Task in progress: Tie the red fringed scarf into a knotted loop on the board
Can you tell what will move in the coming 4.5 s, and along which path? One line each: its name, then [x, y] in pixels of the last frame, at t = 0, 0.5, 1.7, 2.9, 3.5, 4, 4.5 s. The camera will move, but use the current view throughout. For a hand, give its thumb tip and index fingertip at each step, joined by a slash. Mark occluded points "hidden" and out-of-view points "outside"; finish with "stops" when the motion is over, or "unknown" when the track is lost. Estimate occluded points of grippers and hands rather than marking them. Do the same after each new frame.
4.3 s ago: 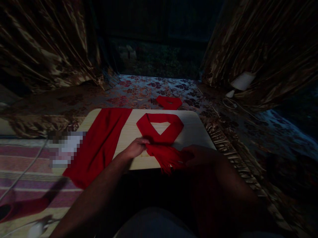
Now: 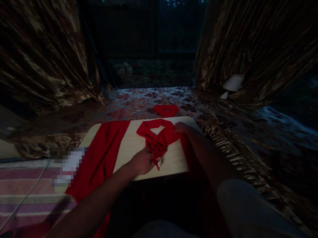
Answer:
red fringed scarf: [159, 140] [159, 142] [157, 143] [157, 144] [156, 144] [155, 144] [153, 145]
left hand: [159, 159]/[160, 157] [146, 139]/[147, 133] [150, 149]/[147, 139] [149, 151]/[149, 149] [148, 148]/[147, 149] [147, 145]/[143, 148] [141, 149]/[142, 146]
right hand: [175, 133]/[174, 131] [180, 131]/[182, 128] [180, 121]/[180, 119] [167, 143]/[163, 137] [162, 140]/[161, 137] [163, 138]/[162, 136] [155, 152]/[153, 136]

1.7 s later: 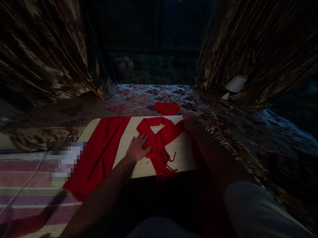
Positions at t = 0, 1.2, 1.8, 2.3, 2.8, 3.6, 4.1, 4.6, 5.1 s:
red fringed scarf: [158, 141] [158, 142] [157, 142] [156, 142] [154, 143] [153, 145] stops
left hand: [151, 147]/[148, 136] [149, 149]/[150, 147] [149, 146]/[147, 147] [148, 143]/[143, 145] [142, 147]/[143, 143] [143, 143]/[140, 142] [145, 134]/[141, 131] [144, 139]/[141, 136] [147, 140]/[148, 136]
right hand: [182, 120]/[182, 118] [168, 141]/[164, 135] [163, 139]/[162, 135] [164, 137]/[163, 134] [156, 150]/[154, 134] [159, 153]/[152, 136] [159, 155]/[151, 142] [158, 155]/[149, 143] [154, 153]/[149, 139]

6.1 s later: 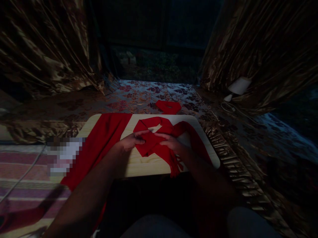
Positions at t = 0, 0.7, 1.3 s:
red fringed scarf: [154, 141] [155, 137] [142, 148]
left hand: [146, 143]/[150, 130] [146, 133]/[148, 125] [133, 144]/[128, 136]
right hand: [161, 144]/[154, 134] [162, 133]/[159, 127] [144, 151]/[142, 142]

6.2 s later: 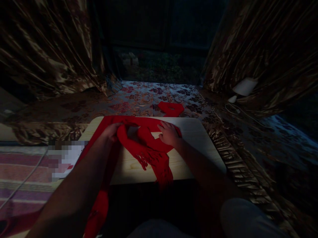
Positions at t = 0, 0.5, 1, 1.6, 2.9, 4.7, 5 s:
red fringed scarf: [149, 142] [148, 141] [154, 148] [156, 148] [156, 143] [152, 148] [152, 148]
left hand: [127, 126]/[128, 125] [114, 124]/[120, 120] [145, 148]/[149, 142] [150, 155]/[152, 153] [141, 122]/[143, 120] [138, 125]/[138, 121] [139, 123]/[140, 121]
right hand: [160, 136]/[158, 126] [159, 134]/[157, 126] [159, 135]/[156, 126] [159, 154]/[164, 157] [152, 146]/[150, 145] [137, 141]/[138, 137] [140, 137]/[140, 134]

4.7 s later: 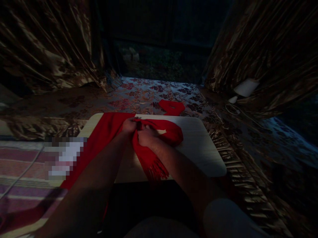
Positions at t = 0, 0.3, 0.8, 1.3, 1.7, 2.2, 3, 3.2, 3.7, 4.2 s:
red fringed scarf: [153, 147] [152, 146] [155, 143] [156, 144] [156, 145] [158, 144] [160, 148] [159, 147] stops
left hand: [139, 122]/[139, 118] [140, 121]/[141, 119] [144, 123]/[144, 124] [151, 127]/[152, 128] [149, 131]/[150, 131] [152, 145]/[151, 139] [155, 140]/[160, 136] [154, 140]/[159, 137] [154, 139]/[160, 138] [152, 137]/[157, 135]
right hand: [138, 139]/[138, 135] [140, 135]/[141, 132] [148, 127]/[145, 120] [146, 121]/[145, 119] [152, 137]/[148, 137] [153, 156]/[150, 152] [150, 191]/[149, 190] [166, 151]/[168, 147] [165, 145]/[162, 145] [155, 159]/[154, 155]

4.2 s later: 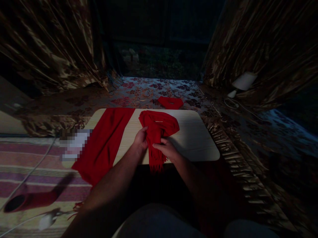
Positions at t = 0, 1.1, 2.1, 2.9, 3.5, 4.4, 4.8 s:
left hand: [150, 128]/[155, 126] [148, 127]/[143, 126] [151, 135]/[151, 127] [151, 130]/[150, 124] [146, 120]/[147, 117] [146, 122]/[147, 114] [147, 127]/[147, 119]
right hand: [153, 145]/[152, 142] [173, 167]/[178, 167] [171, 122]/[166, 118] [159, 125]/[156, 120] [159, 125]/[156, 120] [163, 122]/[163, 118] [160, 126]/[162, 117]

